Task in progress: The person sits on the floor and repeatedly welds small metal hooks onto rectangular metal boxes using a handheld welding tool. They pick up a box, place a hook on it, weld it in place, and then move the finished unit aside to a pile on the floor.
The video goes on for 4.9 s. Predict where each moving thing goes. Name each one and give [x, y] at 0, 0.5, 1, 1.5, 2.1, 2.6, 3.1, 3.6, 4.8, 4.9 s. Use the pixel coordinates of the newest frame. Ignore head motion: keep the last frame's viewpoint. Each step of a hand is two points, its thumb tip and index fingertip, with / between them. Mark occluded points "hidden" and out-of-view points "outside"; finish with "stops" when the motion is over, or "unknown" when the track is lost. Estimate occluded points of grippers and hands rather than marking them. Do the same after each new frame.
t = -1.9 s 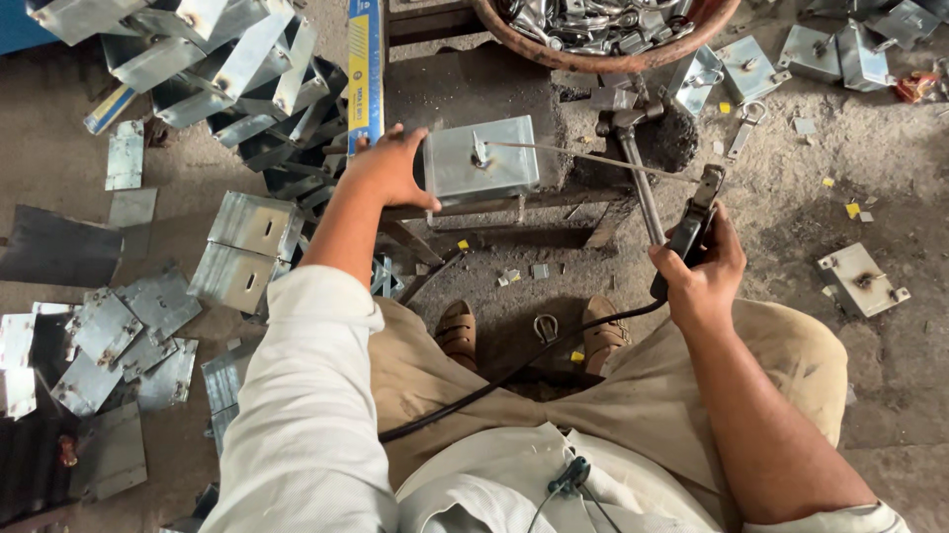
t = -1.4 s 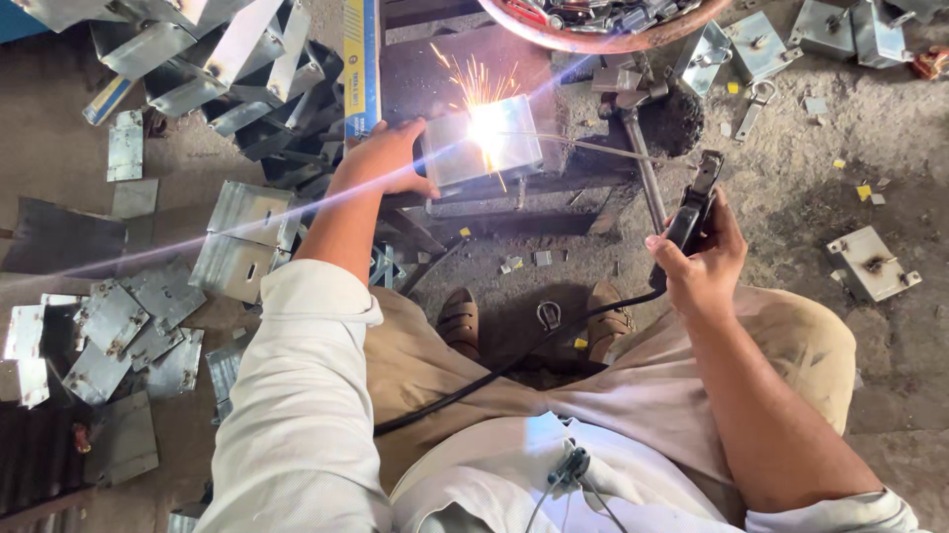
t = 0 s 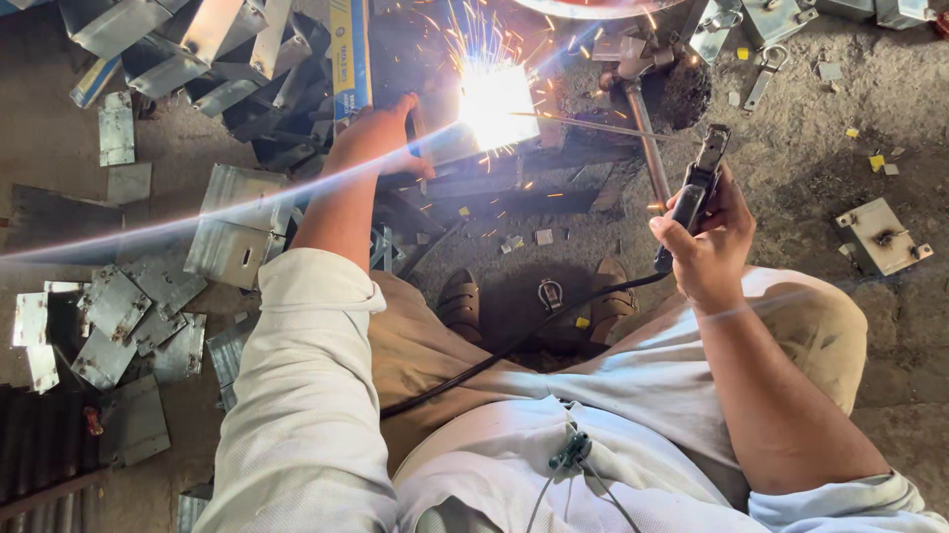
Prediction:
welding electrode holder with rod: [692, 198] [601, 235] [18, 443] [93, 363] [72, 347] [63, 346] [64, 345] [81, 343] [819, 341] [825, 335]
rectangular metal box with hook: [477, 116] [447, 132] [403, 130] [403, 130] [403, 130] [403, 130] [403, 130] [403, 130] [381, 135] [399, 153]
left hand: [425, 183]/[406, 95] [420, 178]/[388, 86] [292, 124]/[279, 121] [276, 128]/[268, 125] [283, 130]/[273, 126] [281, 130]/[272, 127] [278, 129]/[272, 127] [281, 128]/[261, 128] [414, 168]/[414, 78] [404, 181]/[436, 101]
right hand: [659, 219]/[686, 179] [658, 219]/[695, 172] [443, 360]/[448, 313] [424, 324]/[430, 276] [419, 316]/[421, 268] [415, 315]/[418, 264] [415, 312]/[417, 262] [429, 292]/[431, 245] [778, 311]/[752, 330] [773, 309]/[755, 327]

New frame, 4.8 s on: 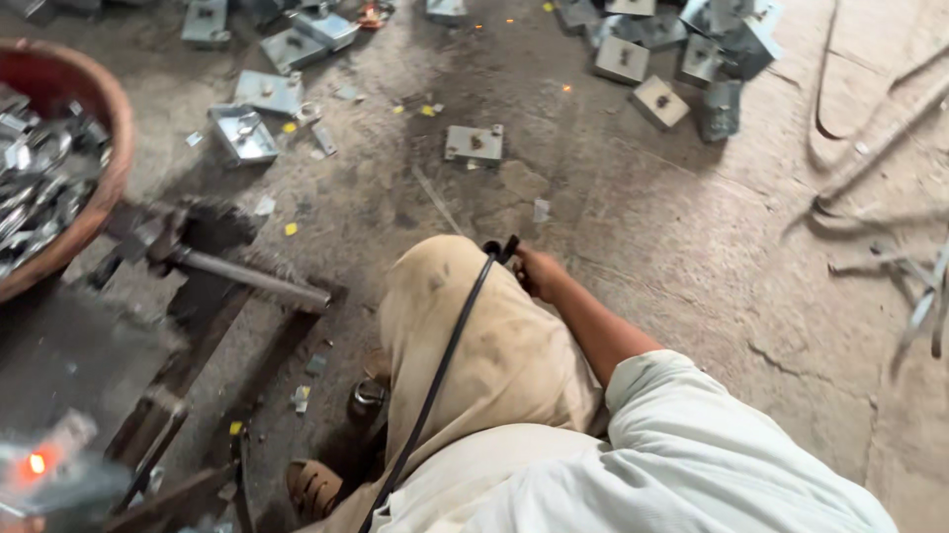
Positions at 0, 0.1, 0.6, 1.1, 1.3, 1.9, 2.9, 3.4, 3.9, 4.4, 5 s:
rectangular metal box with hook: [52, 477] [80, 472] [685, 6] hidden hidden hidden hidden hidden hidden hidden hidden
slotted rectangular metal box: hidden hidden hidden hidden hidden outside outside [142, 470] [173, 394] [218, 364] [172, 419]
left hand: [147, 449]/[69, 392] [141, 471]/[108, 388] [430, 188]/[376, 120] [201, 524]/[156, 504] outside outside outside [187, 436]/[179, 447] [175, 445]/[169, 428] [193, 157]/[153, 149] [121, 307]/[145, 309]
right hand: [514, 244]/[517, 267] [512, 245]/[516, 264] [511, 258]/[517, 271] [496, 197]/[500, 219] [337, 240]/[347, 250] [274, 389]/[283, 384] [288, 410]/[293, 404] [274, 354]/[278, 346] [272, 374]/[266, 354] [263, 381]/[258, 348] [253, 321]/[257, 252]

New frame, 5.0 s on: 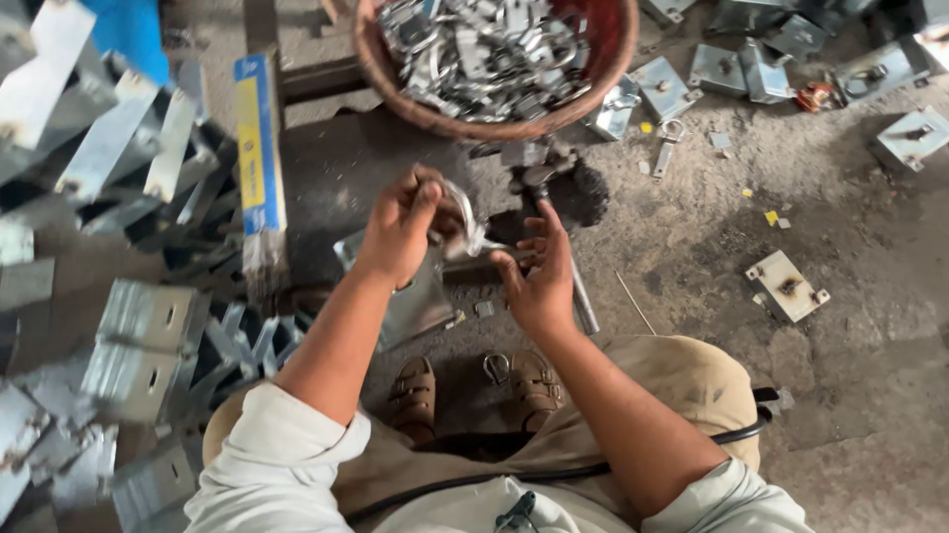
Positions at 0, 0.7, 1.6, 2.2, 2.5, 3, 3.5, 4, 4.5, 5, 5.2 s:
welding electrode holder with rod: [765, 397] hidden hidden hidden hidden hidden hidden hidden [836, 291] [519, 332] [518, 330]
slotted rectangular metal box: [397, 290] [364, 282] [364, 287] [369, 269] [353, 295] [306, 265] stops
metal hook with ring: [463, 219] [377, 247] [385, 251] [391, 236] [387, 257] [347, 227] [362, 221] [362, 212] [357, 208] [347, 212] [349, 211]
metal-handled hammer: [560, 244] [511, 237] [343, 339] [270, 368] [293, 362] [432, 322] [275, 441] stops
left hand: [433, 181]/[441, 190] [363, 215]/[360, 214] [376, 221]/[372, 218] [370, 221]/[365, 211] [361, 236]/[358, 225] [376, 297]/[370, 285] [360, 213]/[357, 211] [357, 207]/[351, 201] [348, 202]/[344, 196] [337, 206]/[333, 201] [336, 206]/[331, 202]
right hand: [493, 255]/[543, 205] [535, 270]/[550, 236] [472, 343]/[479, 314] [462, 339]/[468, 316] [498, 315]/[511, 285] [568, 282]/[570, 247] [645, 308]/[666, 273] [737, 406]/[730, 432] [881, 274]/[842, 264] [498, 342]/[540, 315] [495, 343]/[535, 314]

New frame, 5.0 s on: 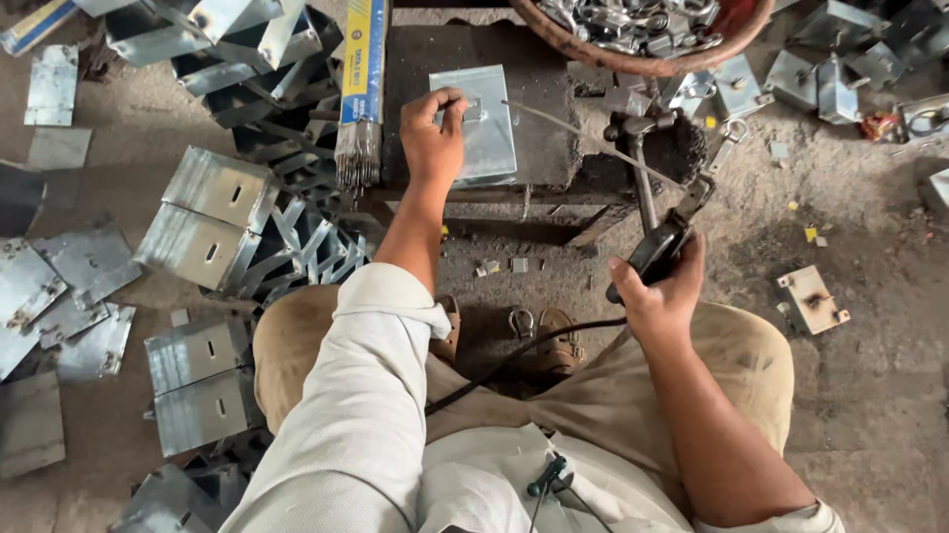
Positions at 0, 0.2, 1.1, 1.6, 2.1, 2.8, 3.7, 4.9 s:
welding electrode holder with rod: [657, 246] [651, 247] [642, 238] [642, 237] [639, 235] [687, 237] [704, 246] [707, 234]
slotted rectangular metal box: [474, 124] [474, 124] [474, 124] [474, 124] [474, 124] [469, 141] [485, 144] [538, 134]
metal hook with ring: [469, 111] [471, 111] [474, 111] [474, 110] [470, 114] [464, 121] [471, 156] hidden
left hand: [460, 103]/[458, 96] [459, 102]/[457, 97] [462, 102]/[456, 97] [458, 101]/[453, 96] [457, 98]/[454, 93] [512, 176]/[432, 147] [410, 190]/[503, 181] [460, 188]/[453, 92]
right hand: [617, 259]/[662, 242] [610, 261]/[653, 242] [603, 256]/[643, 223] [600, 256]/[640, 231] [601, 254]/[643, 223] [683, 232]/[695, 209] [695, 244]/[707, 226] [672, 253]/[717, 206]

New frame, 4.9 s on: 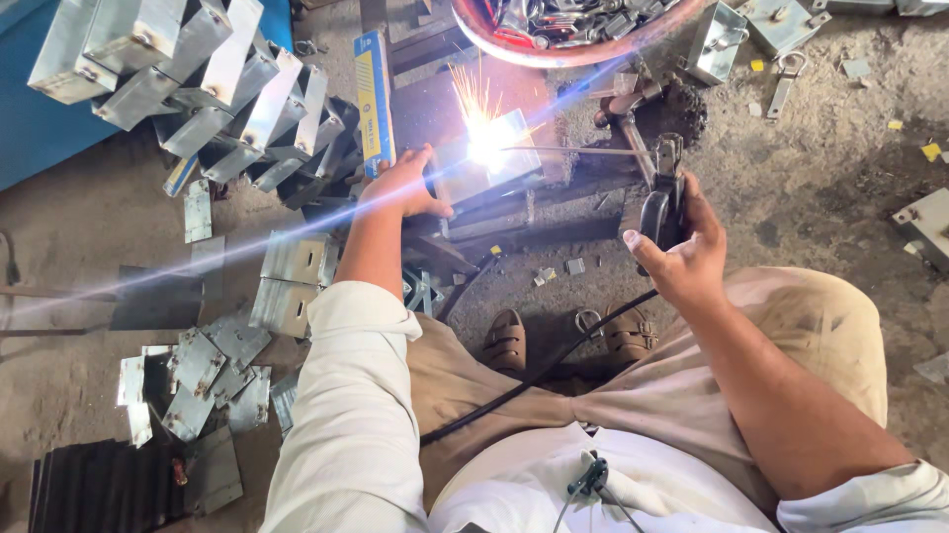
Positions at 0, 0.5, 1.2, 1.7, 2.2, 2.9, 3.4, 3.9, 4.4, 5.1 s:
welding electrode holder with rod: [661, 207] [664, 207] [661, 203] [661, 194] [541, 297] [480, 316] [471, 313] [477, 308] [474, 308] [470, 304]
slotted rectangular metal box: [483, 160] [485, 163] [480, 166] [477, 157] [466, 175] stops
left hand: [447, 221]/[425, 143] [446, 221]/[422, 148] [443, 222]/[415, 148] [441, 211]/[405, 138] [368, 203]/[367, 204] [367, 209]/[362, 208] stops
right hand: [630, 234]/[666, 178] [633, 232]/[660, 195] [634, 228]/[657, 194] [628, 219]/[659, 171] [544, 322]/[539, 265] [490, 337]/[461, 299] [481, 332]/[455, 295] [488, 329]/[462, 291] [485, 330]/[460, 290] [480, 326]/[455, 286]

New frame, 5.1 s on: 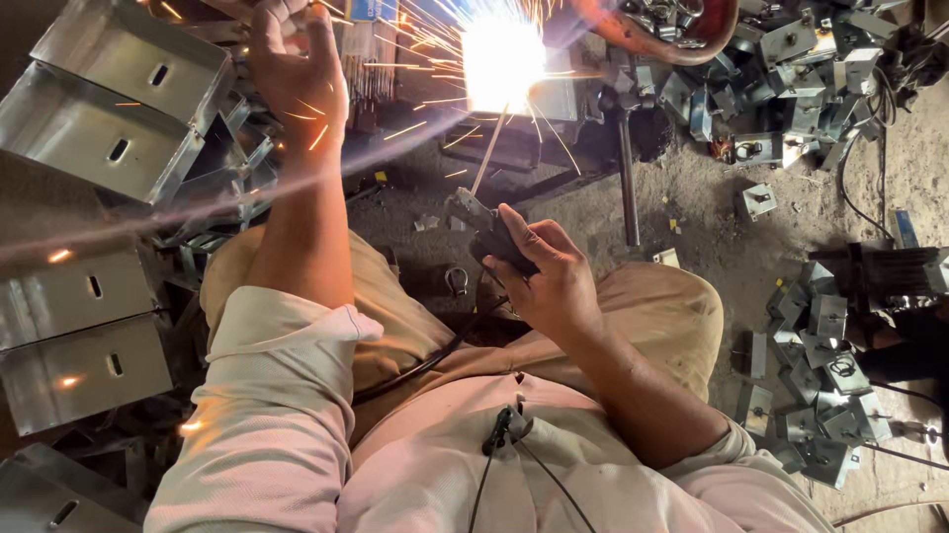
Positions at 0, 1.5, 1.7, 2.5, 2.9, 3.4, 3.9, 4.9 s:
welding electrode holder with rod: [497, 232] [725, 355] [726, 368] stops
slotted rectangular metal box: [520, 80] [495, 87] [803, 239] hidden hidden hidden hidden hidden
slotted rectangular metal box: [92, 138] [92, 138] [92, 138] [92, 138] [92, 138] outside [432, 167] [524, 189]
left hand: [319, 14]/[295, 5] [467, 140]/[508, 85] [749, 221]/[802, 187] [367, 168]/[364, 125] [48, 243]/outside outside [364, 165]/[354, 151] [619, 64]/[608, 31]
right hand: [490, 261]/[501, 205] [633, 340]/[620, 343] [631, 342]/[621, 345] [724, 307]/[712, 313] [601, 196]/[604, 204] [545, 201]/[549, 203] [577, 224]/[573, 220] [551, 231]/[550, 226]

